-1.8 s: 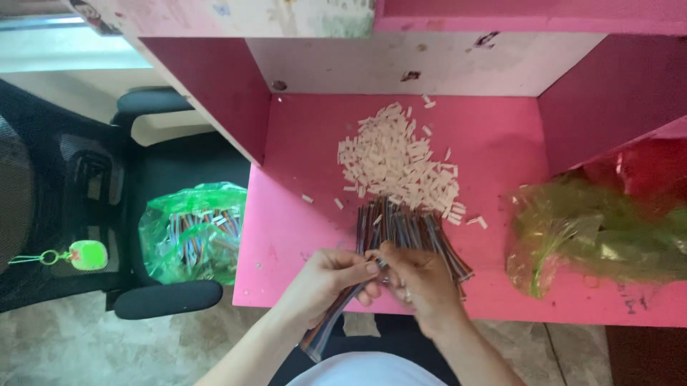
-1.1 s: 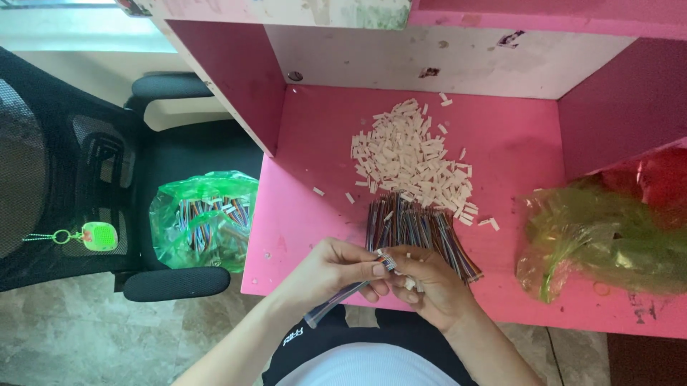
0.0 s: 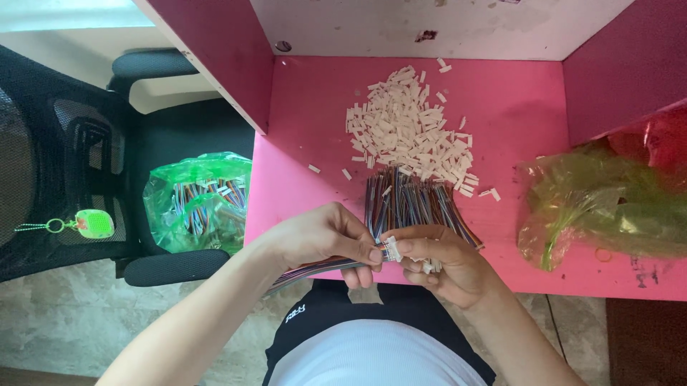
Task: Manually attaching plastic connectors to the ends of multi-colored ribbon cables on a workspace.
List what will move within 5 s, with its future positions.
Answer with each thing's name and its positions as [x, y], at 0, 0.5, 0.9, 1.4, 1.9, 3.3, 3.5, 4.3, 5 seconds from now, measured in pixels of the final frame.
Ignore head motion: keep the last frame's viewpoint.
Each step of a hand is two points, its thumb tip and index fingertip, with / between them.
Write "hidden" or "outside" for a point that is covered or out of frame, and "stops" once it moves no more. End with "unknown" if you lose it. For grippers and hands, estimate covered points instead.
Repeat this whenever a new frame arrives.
multi-colored ribbon cable: [325, 265] [324, 265] [323, 263] [324, 263] [321, 261] [332, 252] [336, 247] [306, 206] [306, 206]
handful of white plastic connectors: [430, 265] [431, 265] [427, 253] [421, 248] [415, 249] [423, 254] [425, 254] [462, 259] [406, 276]
white plastic connector: [393, 249] [392, 247] [389, 244] [385, 247] [382, 252] [389, 241] [393, 240] [338, 193] [338, 193]
left hand: [378, 258]/[376, 265] [379, 255]/[377, 267] [376, 254]/[375, 261] [378, 258]/[372, 264] [372, 257]/[367, 266] [384, 249]/[379, 264] [375, 253]/[368, 238] [357, 233]/[369, 209] [380, 250]/[389, 249]
right hand: [406, 245]/[389, 239] [407, 246]/[389, 236] [401, 246]/[386, 236] [388, 252]/[383, 244] [387, 252]/[381, 247] [397, 239]/[391, 236] [401, 237]/[395, 235] [450, 228]/[434, 227] [384, 257]/[388, 266]

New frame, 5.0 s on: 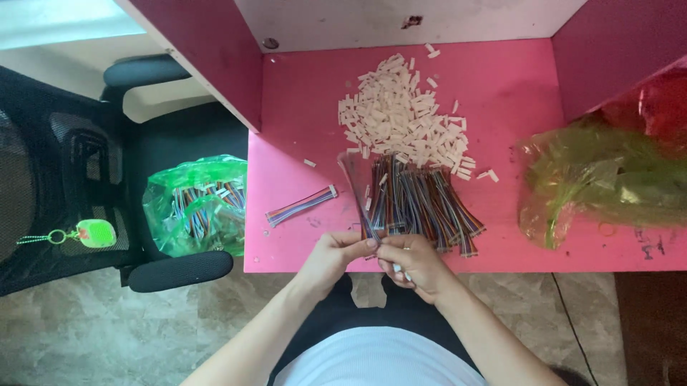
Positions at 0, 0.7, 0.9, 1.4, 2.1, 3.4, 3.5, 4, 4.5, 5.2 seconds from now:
multi-colored ribbon cable: [360, 200] [338, 264] hidden [308, 200] [287, 207] [278, 210] [283, 212] [297, 194] [302, 182] [307, 205]
handful of white plastic connectors: [401, 269] [430, 252] [429, 250] [420, 244] [407, 249] [428, 246] [426, 246] [423, 241] [422, 242] [481, 225]
white plastic connector: hidden hidden hidden hidden [375, 217] [379, 231] [377, 231] [381, 222] [384, 213] [337, 193]
left hand: [374, 245]/[384, 244] [394, 231]/[397, 238] [394, 232]/[398, 237] [383, 221]/[393, 226] [375, 240]/[384, 246] [369, 242]/[367, 250] [369, 245]/[366, 253] [368, 228]/[372, 238] [377, 221]/[371, 236] [343, 196]/[338, 197]
right hand: [379, 251]/[384, 260] [410, 217]/[393, 224] [407, 213]/[404, 232] [404, 205]/[400, 226] [395, 214]/[384, 221] [391, 237]/[383, 229] [389, 235]/[383, 231] [390, 224]/[385, 220] [392, 219]/[387, 215] [482, 195]/[468, 206]

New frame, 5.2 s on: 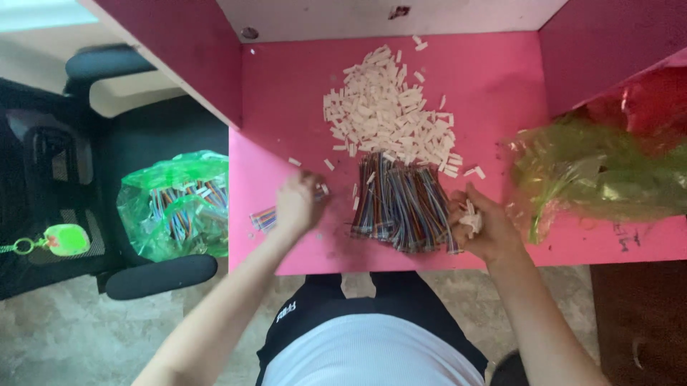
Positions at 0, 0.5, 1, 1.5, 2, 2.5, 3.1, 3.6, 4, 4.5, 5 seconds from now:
multi-colored ribbon cable: [292, 210] [274, 216] stops
multi-colored ribbon cable: hidden hidden [372, 173] [336, 200] [339, 270] [340, 268] [332, 250] [329, 261] [323, 246] [319, 235] [309, 243]
handful of white plastic connectors: [470, 219] [446, 248] [405, 258] [392, 258] [414, 242] [410, 240] [404, 239] [398, 237] [401, 234] [416, 230] [421, 233]
white plastic connector: hidden hidden hidden hidden hidden hidden hidden [378, 226] [372, 212] [378, 210] [378, 221]
left hand: [331, 191]/[325, 192] [415, 236]/[415, 230] [368, 232]/[370, 217] [331, 177]/[345, 180] [371, 227]/[377, 232] [367, 224]/[376, 232] [359, 210]/[369, 220] [361, 229]/[375, 237] [355, 218]/[366, 225] [360, 217]/[363, 227] [359, 231]/[359, 239]
right hand: [471, 189]/[458, 200] [431, 224]/[429, 238] [383, 232]/[382, 249] [364, 256]/[364, 270] [382, 204]/[367, 211] [381, 199]/[372, 215] [386, 194]/[371, 211] [380, 213]/[362, 208] [379, 211]/[367, 206] [389, 210]/[376, 205] [391, 215]/[377, 211]

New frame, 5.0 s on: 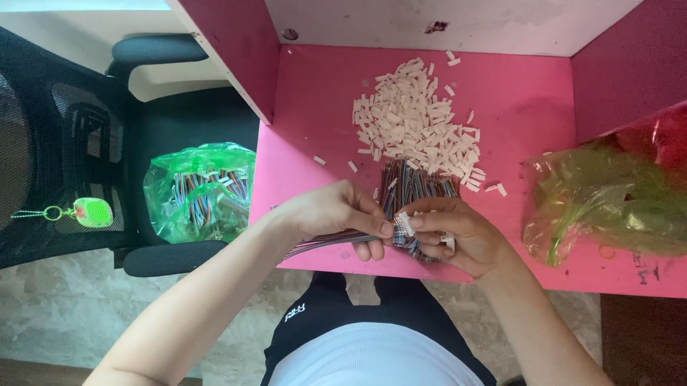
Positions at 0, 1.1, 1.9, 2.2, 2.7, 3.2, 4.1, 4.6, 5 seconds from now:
handful of white plastic connectors: [448, 240] [431, 220] [429, 221] [425, 219] [425, 221] [421, 227] [418, 224] [416, 224] [424, 239]
white plastic connector: [405, 224] [397, 222] [397, 225] [393, 222] [394, 225] [392, 226] [392, 221] [388, 222] [395, 220]
left hand: [389, 231]/[387, 240] [388, 231]/[384, 237] [388, 233]/[384, 241] [386, 235]/[382, 242] [388, 236]/[383, 244] [388, 235]/[385, 244] [388, 232]/[382, 245] [381, 232]/[375, 227] [381, 235]/[374, 219]
right hand: [419, 220]/[404, 215] [409, 222]/[400, 218] [409, 223]/[402, 220] [401, 227]/[397, 219] [402, 230]/[398, 224] [397, 231]/[393, 226] [398, 228]/[394, 223] [398, 221]/[391, 219] [405, 220]/[397, 219]

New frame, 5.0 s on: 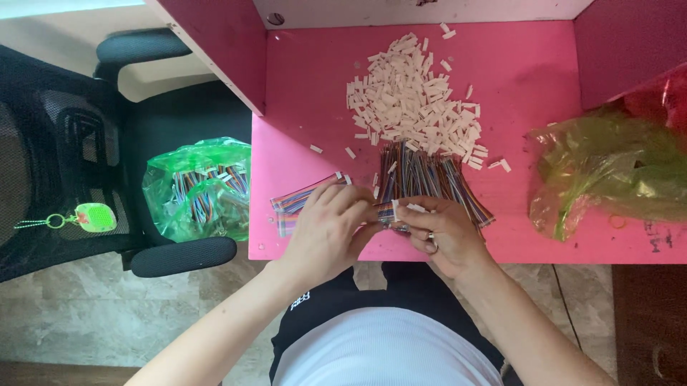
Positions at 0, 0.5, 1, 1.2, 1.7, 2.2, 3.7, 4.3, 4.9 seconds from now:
multi-colored ribbon cable: [336, 219] [337, 218] [341, 222] [343, 223] [318, 200] stops
multi-colored ribbon cable: hidden hidden hidden hidden hidden hidden [381, 190] [412, 184] [398, 174]
handful of white plastic connectors: [426, 228] [424, 225] [418, 215] [418, 217] [501, 213] [464, 251] [431, 258] [444, 264] [436, 263]
left hand: [379, 228]/[371, 212] [381, 229]/[376, 218] [380, 223]/[372, 226] [384, 223]/[378, 229] [390, 214]/[387, 202] [419, 240]/[417, 238] [394, 198]/[393, 209] [400, 222]/[406, 207] [403, 212]/[410, 217]
right hand: [405, 209]/[397, 209] [402, 212]/[395, 210] [398, 212]/[393, 209] [399, 213]/[393, 210] [500, 186]/[488, 180] [454, 229]/[446, 239] [425, 220]/[406, 239] [416, 234]/[420, 245] [406, 228]/[401, 230]

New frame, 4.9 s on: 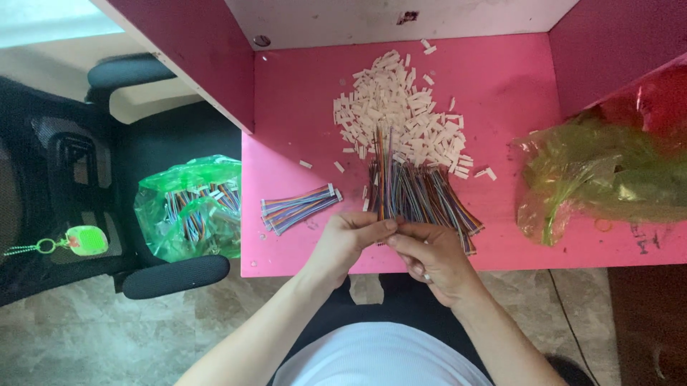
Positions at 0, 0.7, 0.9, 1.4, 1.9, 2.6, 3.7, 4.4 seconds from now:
multi-colored ribbon cable: [384, 187] [384, 191] [377, 193] [386, 200] [375, 204] [368, 259] [356, 258] [350, 255]
handful of white plastic connectors: [424, 273] hidden hidden hidden hidden [441, 250] [425, 250] [424, 235]
left hand: [390, 224]/[398, 228] [389, 224]/[399, 220] [384, 215]/[394, 213] [387, 224]/[398, 227] [376, 192]/[386, 198] [398, 222]/[401, 228] [391, 221]/[399, 229] [384, 228]/[393, 235]
right hand: [394, 240]/[389, 242] [390, 242]/[397, 246] [388, 245]/[394, 252] [394, 246]/[401, 251] [391, 256]/[402, 263] [414, 212]/[401, 229] [405, 207]/[403, 224] [397, 235]/[383, 232]

